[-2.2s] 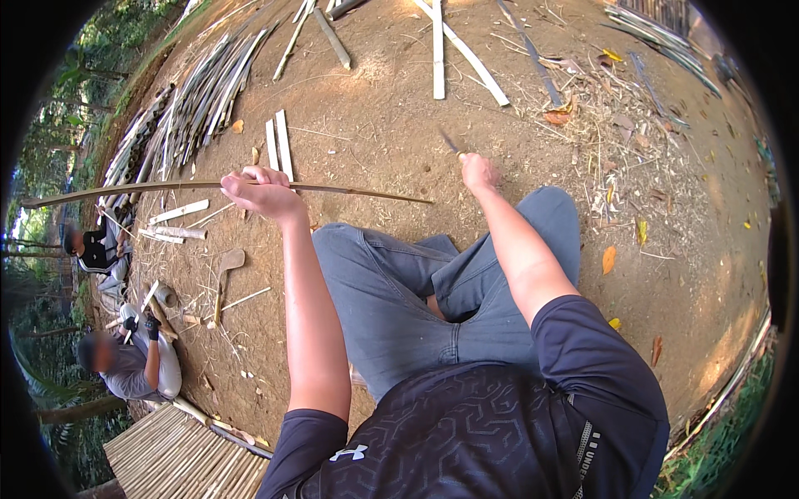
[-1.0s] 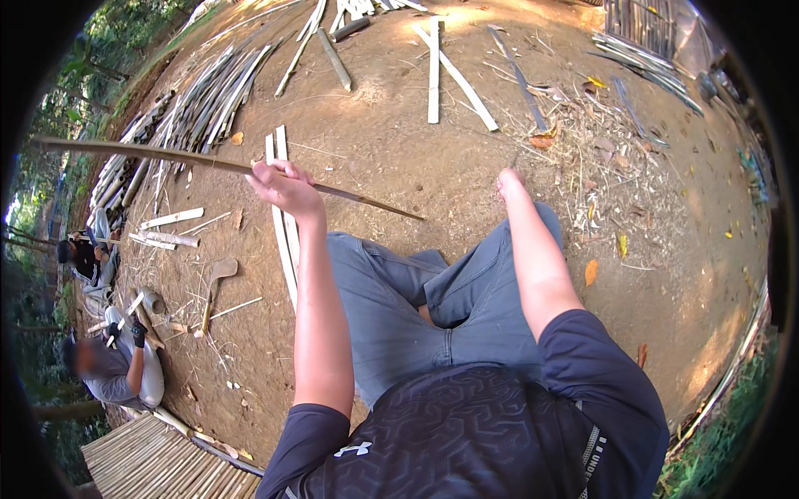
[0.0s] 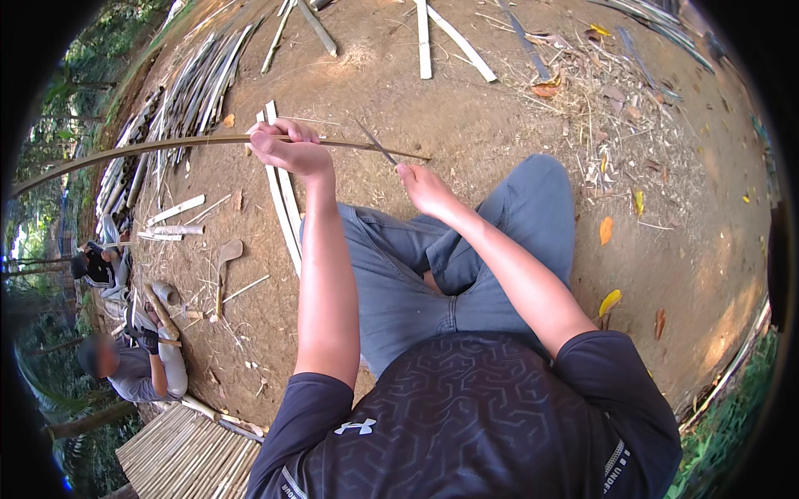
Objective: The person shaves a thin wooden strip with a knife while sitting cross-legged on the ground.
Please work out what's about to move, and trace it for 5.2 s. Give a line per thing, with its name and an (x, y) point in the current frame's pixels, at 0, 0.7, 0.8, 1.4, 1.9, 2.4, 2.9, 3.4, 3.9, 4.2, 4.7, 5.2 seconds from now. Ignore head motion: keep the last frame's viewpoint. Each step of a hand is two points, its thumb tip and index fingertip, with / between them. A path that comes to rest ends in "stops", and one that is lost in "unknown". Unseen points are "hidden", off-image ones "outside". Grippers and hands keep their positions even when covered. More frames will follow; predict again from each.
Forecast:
knife with yellow handle: (388, 156) (370, 149) (367, 146) (379, 147) (377, 151) (401, 161) (402, 165) (418, 167) (439, 170) (434, 169) (467, 145) (399, 162)
left hand: (246, 135)/(273, 130) (253, 117)/(270, 129) (259, 114)/(275, 127) (266, 110)/(284, 122) (264, 118)/(282, 132) (267, 115)/(285, 130) (252, 124)/(266, 136) (255, 117)/(269, 131) (260, 113)/(277, 130) (250, 126)/(266, 142) stops
right hand: (400, 166)/(409, 182) (386, 156)/(398, 171) (387, 153)/(398, 168) (386, 162)/(399, 171) (387, 166)/(402, 174) (410, 173)/(419, 180) (413, 171)/(421, 179) (426, 174)/(432, 181) (437, 182)/(441, 186) (432, 178)/(436, 185) (459, 147)/(460, 158) (411, 172)/(417, 181)

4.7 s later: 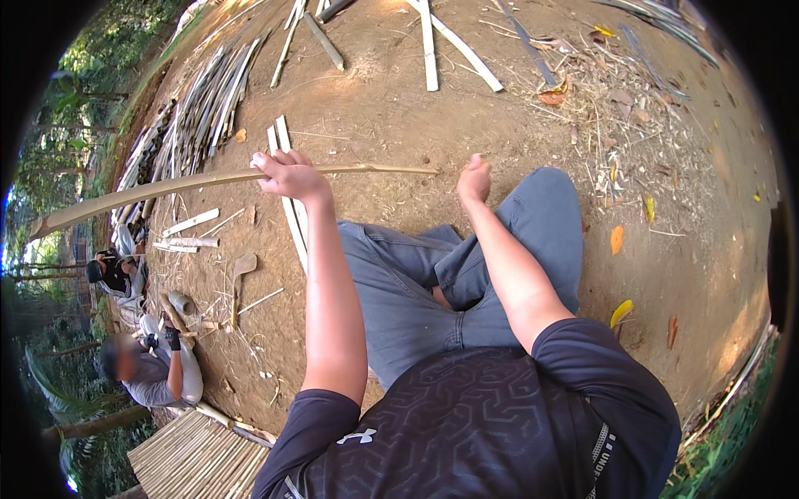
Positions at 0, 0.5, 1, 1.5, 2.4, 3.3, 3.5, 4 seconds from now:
long thin bamboo strip: (247, 175) (248, 176) (254, 165) (244, 175) (249, 167) (254, 157) stops
knife with yellow handle: (476, 157) (408, 177) (427, 174) (427, 178) (439, 188) (443, 188) (450, 187) (401, 172)
left hand: (256, 155)/(274, 170) (259, 152)/(277, 165) (261, 145)/(278, 158) (249, 157)/(270, 173) (255, 146)/(273, 158) (258, 142)/(277, 156) (277, 130)/(294, 146) (272, 136)/(289, 151)
right hand: (468, 159)/(470, 170) (419, 187)/(426, 195) (425, 183)/(434, 188) (427, 185)/(435, 191) (433, 189)/(441, 196) (432, 198)/(439, 203) (440, 196)/(445, 205) (408, 186)/(419, 192)

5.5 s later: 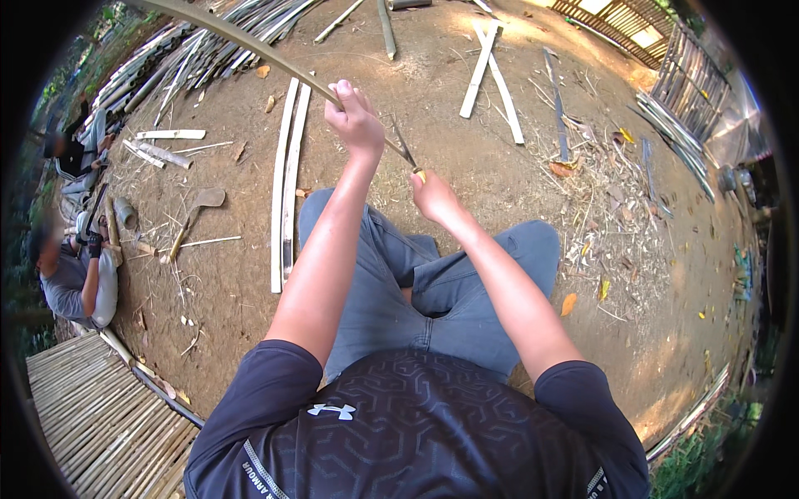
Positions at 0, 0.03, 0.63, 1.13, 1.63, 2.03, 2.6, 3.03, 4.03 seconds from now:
long thin bamboo strip: (318, 87) (320, 85) (295, 98) (290, 107) (300, 102) (285, 111) (302, 107) (301, 110) (357, 56)
knife with yellow handle: (411, 160) (413, 157) (411, 142) (419, 148) (423, 164) (398, 171) (423, 177) (440, 188) (427, 150)
left hand: (336, 80)/(346, 100) (336, 81)/(346, 101) (319, 88)/(330, 107) (311, 96)/(321, 113) (321, 92)/(331, 110) (303, 96)/(310, 109) (323, 93)/(332, 111) (322, 93)/(330, 113) (382, 58)/(376, 74)
right hand: (410, 174)/(421, 179) (412, 173)/(422, 178) (411, 169)/(420, 175) (418, 170)/(427, 178) (422, 182)/(429, 192) (404, 184)/(414, 192) (420, 188)/(425, 194) (438, 197)/(444, 204) (426, 166)/(428, 178)

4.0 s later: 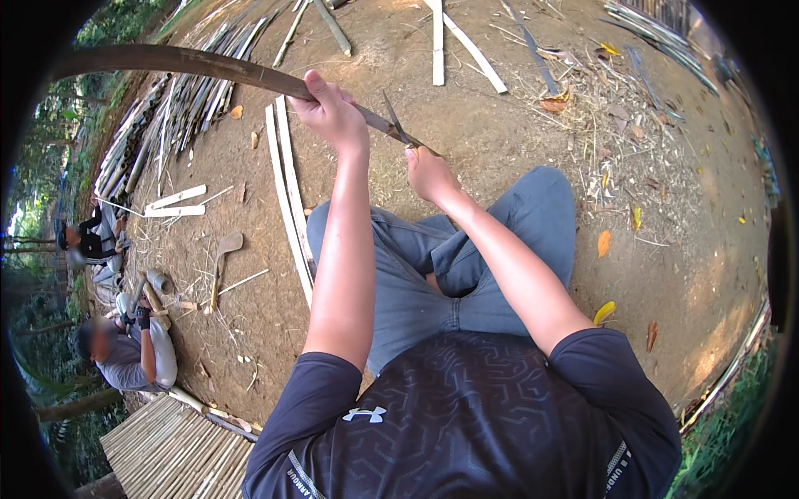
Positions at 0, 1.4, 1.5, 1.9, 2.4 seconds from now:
long thin bamboo strip: (285, 84) (283, 98) (280, 101) (257, 113) (250, 113)
knife with yellow handle: (403, 136) (392, 133) (410, 141) (395, 146) (418, 150)
left hand: (305, 77)/(312, 90) (297, 86)/(308, 103) (293, 88)/(305, 104) (263, 101)/(274, 110) (253, 105)/(268, 117)

